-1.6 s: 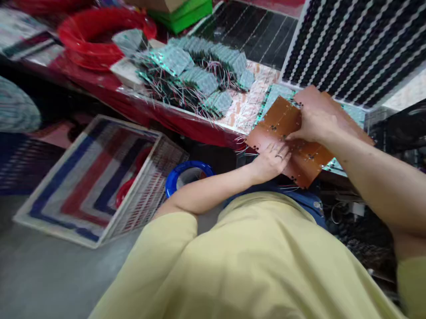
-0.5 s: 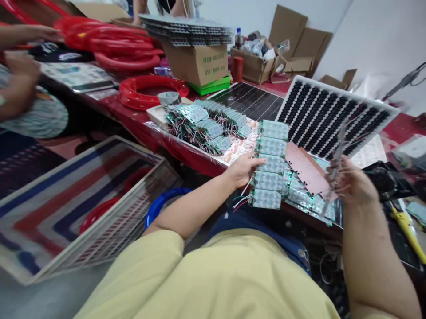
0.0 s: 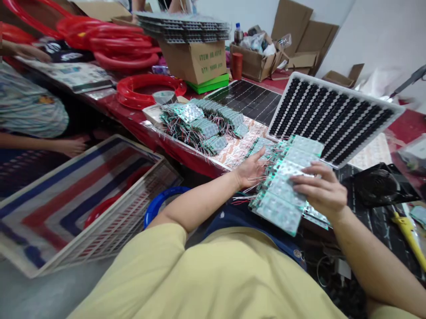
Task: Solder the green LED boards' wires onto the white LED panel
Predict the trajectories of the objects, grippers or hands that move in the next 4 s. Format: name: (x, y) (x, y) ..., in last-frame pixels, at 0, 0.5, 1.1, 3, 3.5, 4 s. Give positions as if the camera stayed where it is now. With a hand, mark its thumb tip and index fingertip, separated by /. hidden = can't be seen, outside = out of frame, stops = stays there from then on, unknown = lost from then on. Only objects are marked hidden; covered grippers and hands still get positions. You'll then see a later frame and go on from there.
green LED board strips with brown backs: (288, 184) (284, 189) (286, 162) hidden (288, 195) (282, 192)
right hand: (301, 188)/(292, 186) (291, 203)/(280, 201) (306, 188)/(294, 179) unknown

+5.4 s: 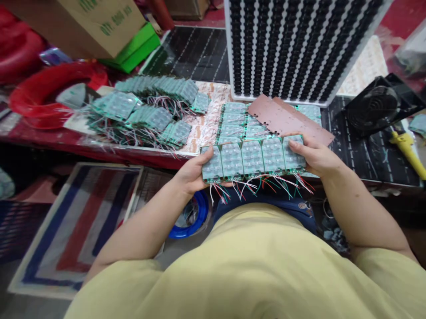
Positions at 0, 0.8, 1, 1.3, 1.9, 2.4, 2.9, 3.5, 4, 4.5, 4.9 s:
green LED board strips with brown backs: (253, 159) (255, 151) (250, 153) (253, 166) (259, 169) (257, 168) (261, 171) (272, 191) (264, 187) (266, 196) (272, 169)
left hand: (220, 145)/(231, 146) (225, 159)/(232, 152) (224, 161)/(228, 153) (237, 170)/(236, 155) (248, 176)/(251, 160) (250, 176)/(246, 160) (250, 175)/(243, 159) (246, 179)/(244, 166) (245, 140)/(247, 126) (247, 134)/(256, 120) (251, 132)/(250, 121)
right hand: (288, 142)/(282, 138) (284, 125)/(281, 123) unknown

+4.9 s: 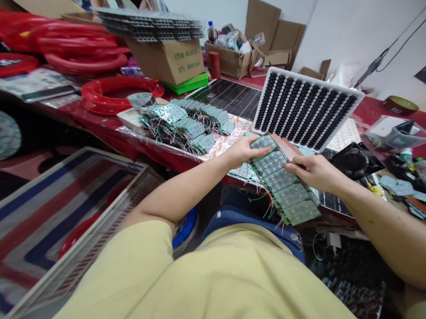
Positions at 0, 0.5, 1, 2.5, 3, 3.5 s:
green LED board strips with brown backs: (282, 180) (288, 173) (274, 160) (262, 171) (272, 174) (261, 173)
left hand: (275, 150)/(271, 146) (273, 146)/(267, 144) (252, 142)/(246, 140) (253, 171)/(246, 173) (260, 174)/(254, 177) (258, 168)/(253, 167)
right hand: (283, 165)/(300, 175) (292, 150)/(304, 159) (343, 186)/(350, 177) unknown

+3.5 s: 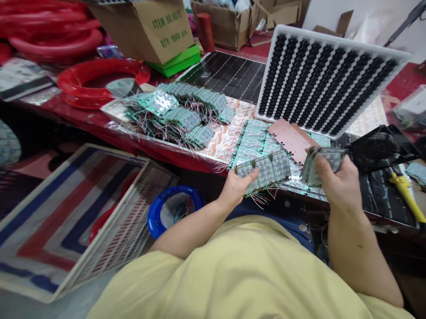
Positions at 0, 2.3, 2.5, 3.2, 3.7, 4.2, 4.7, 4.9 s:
green LED board strips with brown backs: (266, 171) (273, 153) (261, 153) hidden hidden hidden hidden hidden
green LED board strips with brown backs: (293, 140) (293, 140) (293, 140) (293, 140) (299, 141) (301, 144) (312, 149) (312, 150)
left hand: (263, 168)/(257, 163) (272, 155)/(273, 141) (265, 159)/(256, 130) (226, 132)/(209, 112) (238, 126)/(238, 118) (274, 120)/(275, 119) (290, 129)/(287, 128) (289, 130)/(289, 126)
right hand: (305, 159)/(310, 153) (276, 150)/(282, 133) (290, 142)/(275, 125) (313, 165)/(316, 156) (308, 163)/(317, 149) (314, 151)/(312, 147) (324, 158)/(328, 154) (325, 160)/(328, 161)

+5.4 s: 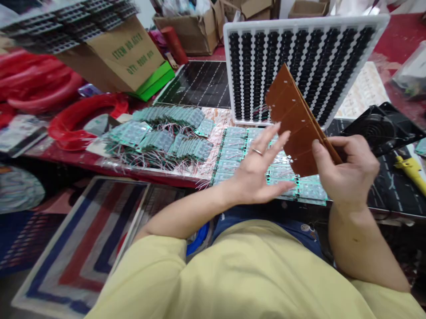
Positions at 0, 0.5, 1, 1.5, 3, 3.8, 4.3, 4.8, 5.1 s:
green LED board strips with brown backs: (300, 121) (262, 154) (261, 182) (261, 185) (269, 181) (269, 180) (264, 179) (270, 178) (270, 183)
left hand: (292, 184)/(290, 131) (233, 169)/(233, 144) (217, 187)/(237, 172) (219, 163)/(239, 167) (244, 189)/(240, 168) (258, 189)/(252, 181) (257, 183)/(252, 176) (265, 181)/(263, 177) (266, 183)/(265, 174)
right hand: (316, 146)/(320, 149) (311, 160)/(311, 150) (312, 166)/(307, 153) (310, 165)/(309, 161) (300, 163)/(308, 166) (287, 161)/(299, 163) (275, 173)/(287, 158) (269, 171)/(292, 159) (279, 180)/(282, 161)

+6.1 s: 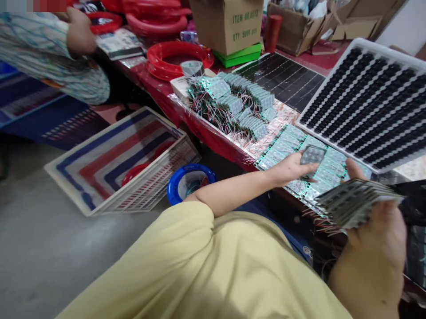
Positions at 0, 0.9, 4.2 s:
green LED board strips with brown backs: (356, 202) (259, 109) hidden
large sheet of green LED boards: (313, 168) (313, 168) (314, 201)
left hand: (336, 170)/(323, 166) (261, 118)/(257, 89) (262, 187)/(276, 190)
right hand: (374, 184)/(351, 165) (326, 169)/(332, 159) unknown

